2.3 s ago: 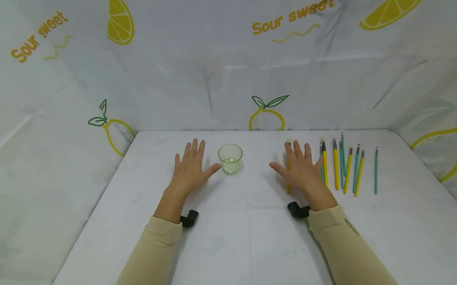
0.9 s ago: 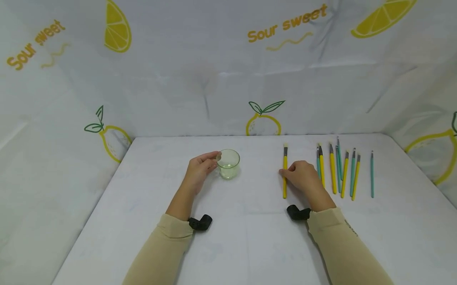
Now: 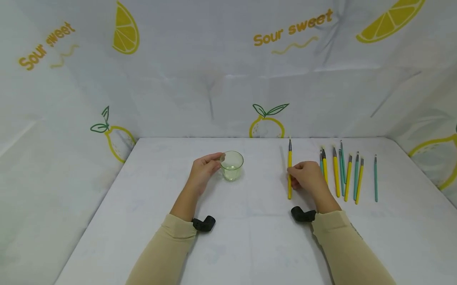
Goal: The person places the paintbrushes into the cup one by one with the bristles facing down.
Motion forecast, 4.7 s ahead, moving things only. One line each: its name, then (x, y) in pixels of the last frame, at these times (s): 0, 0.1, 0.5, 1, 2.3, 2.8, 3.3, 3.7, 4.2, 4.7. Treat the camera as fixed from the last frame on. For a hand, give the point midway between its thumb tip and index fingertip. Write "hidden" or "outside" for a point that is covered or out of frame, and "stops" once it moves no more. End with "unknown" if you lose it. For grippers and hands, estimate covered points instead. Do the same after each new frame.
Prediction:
yellow flat paintbrush: (290, 169) (290, 166) (292, 155) (295, 149) (242, 136) (233, 147) stops
right hand: (296, 172) (295, 169) (295, 160) (297, 153) (245, 139) (237, 147) (234, 149) (238, 147) (268, 148) (317, 146)

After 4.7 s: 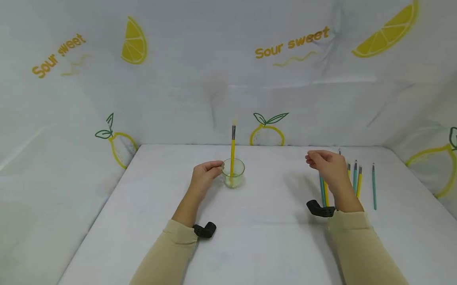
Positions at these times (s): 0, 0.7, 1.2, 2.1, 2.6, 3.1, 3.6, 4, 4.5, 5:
yellow paintbrush with dark ferrule: (326, 185) (326, 185) (326, 185) (323, 179) (322, 179) (322, 172) (310, 159) (285, 148) (263, 140) (250, 135)
right hand: (315, 153) (335, 172) (331, 177) (332, 179) (330, 180) (330, 172) (317, 159) (290, 150) (268, 142) (255, 137)

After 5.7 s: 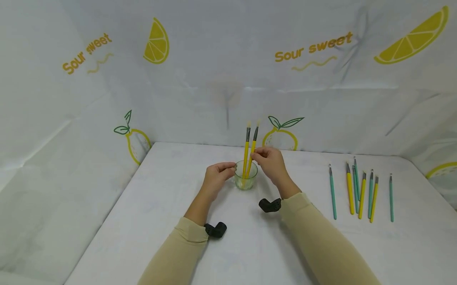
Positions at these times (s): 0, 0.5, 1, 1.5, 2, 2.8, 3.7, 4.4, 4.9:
thin teal paintbrush: (333, 192) (333, 192) (333, 192) (333, 192) (333, 192) (333, 192) (334, 190) (328, 184) (322, 166)
right hand: (257, 153) (252, 157) (251, 160) (251, 159) (263, 155) (329, 165) (337, 188) (334, 184) (328, 163)

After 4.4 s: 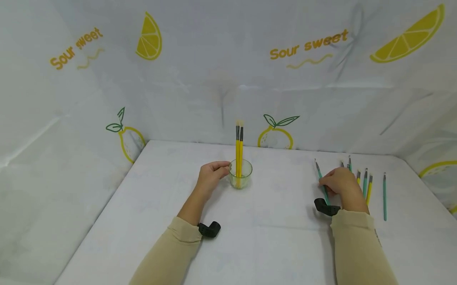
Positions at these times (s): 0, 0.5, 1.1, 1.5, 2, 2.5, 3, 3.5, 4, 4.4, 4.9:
thin teal paintbrush: (323, 184) (316, 166) (309, 163) (304, 161) (296, 151) (279, 144) (260, 141) (249, 152) (246, 154) stops
right hand: (329, 183) (323, 162) (316, 159) (309, 157) (301, 151) (285, 144) (266, 140) (255, 150) (251, 152) stops

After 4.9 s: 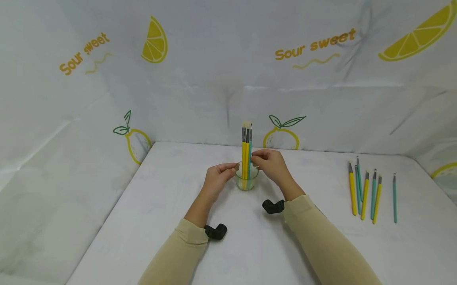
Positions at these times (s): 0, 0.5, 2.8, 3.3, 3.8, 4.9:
thin teal paintbrush: (395, 198) (395, 198) (395, 198) (388, 184) (383, 174) (281, 140)
right hand: (257, 156) (288, 155) unknown

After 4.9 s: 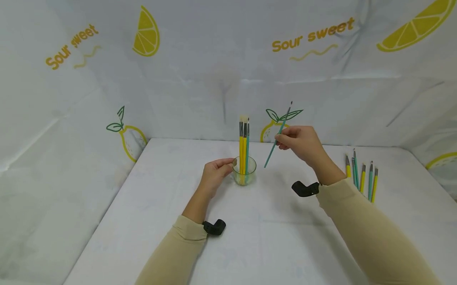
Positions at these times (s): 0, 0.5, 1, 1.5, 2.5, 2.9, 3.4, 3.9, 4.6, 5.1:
thin teal paintbrush: (278, 135) (256, 144) (251, 153) stops
thick yellow paintbrush: (348, 172) (348, 172) (348, 172) (348, 172) (348, 172) (348, 172) (348, 172) (349, 180) (344, 177) (312, 155)
right hand: (283, 138) (261, 146) (255, 155) (253, 156) (272, 152) (314, 148) (353, 168) (359, 181) (354, 179) (317, 155)

